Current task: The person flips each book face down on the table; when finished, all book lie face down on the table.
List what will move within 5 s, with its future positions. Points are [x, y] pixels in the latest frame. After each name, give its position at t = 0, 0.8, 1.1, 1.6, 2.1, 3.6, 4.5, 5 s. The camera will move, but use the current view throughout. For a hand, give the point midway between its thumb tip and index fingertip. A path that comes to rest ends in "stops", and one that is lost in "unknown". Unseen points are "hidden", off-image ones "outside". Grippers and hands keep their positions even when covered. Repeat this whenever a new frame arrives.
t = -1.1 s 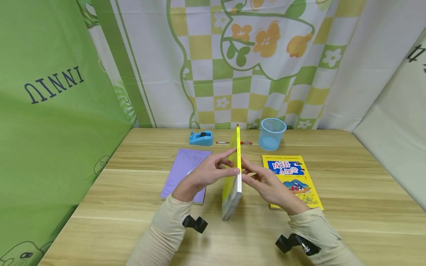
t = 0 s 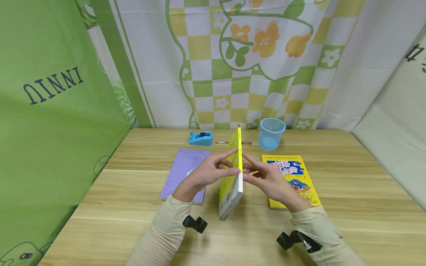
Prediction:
left hand: [241, 158] [241, 160] [241, 160] [242, 164] [244, 167] [241, 178] [235, 185] [234, 185]
right hand: [245, 163] [246, 161] [247, 162] [251, 164] [257, 166] [262, 178] [262, 187] [261, 189]

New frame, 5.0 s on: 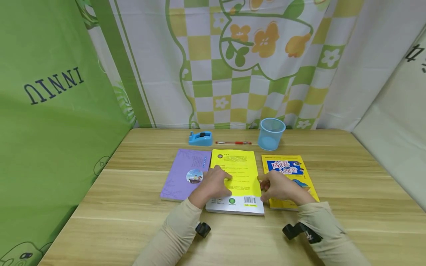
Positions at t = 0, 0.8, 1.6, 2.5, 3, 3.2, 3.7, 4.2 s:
left hand: [234, 185] [235, 186] [244, 176] [271, 178] [281, 178] [277, 178] [278, 181] [279, 185]
right hand: [261, 189] [261, 192] [259, 173] [292, 172] [299, 173] [299, 173] [303, 173] [305, 179]

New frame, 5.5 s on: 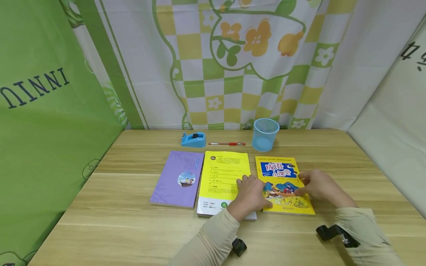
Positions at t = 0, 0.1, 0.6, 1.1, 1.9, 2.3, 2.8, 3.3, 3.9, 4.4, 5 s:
yellow cartoon book: [283, 184] [283, 184] [283, 184] [282, 183] [281, 180] [282, 179] [283, 179] [283, 179] [281, 179] [277, 178] [276, 178]
left hand: [272, 198] [271, 199] [274, 193] [273, 182] [276, 178] [274, 179] [274, 176] [277, 173] [278, 172] stops
right hand: [299, 183] [299, 184] [298, 184] [293, 183] [283, 181] [282, 181] [281, 180] [280, 177] [280, 172] stops

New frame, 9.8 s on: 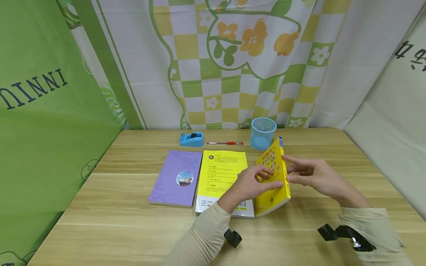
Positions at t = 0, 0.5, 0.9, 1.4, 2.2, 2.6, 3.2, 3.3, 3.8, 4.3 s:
left hand: [279, 178] [281, 184] [285, 186] [287, 191] [286, 193] [285, 194] [285, 195] [285, 194] [286, 195] [282, 190]
right hand: [286, 165] [290, 167] [293, 170] [296, 174] [299, 176] [300, 178] [299, 182] stops

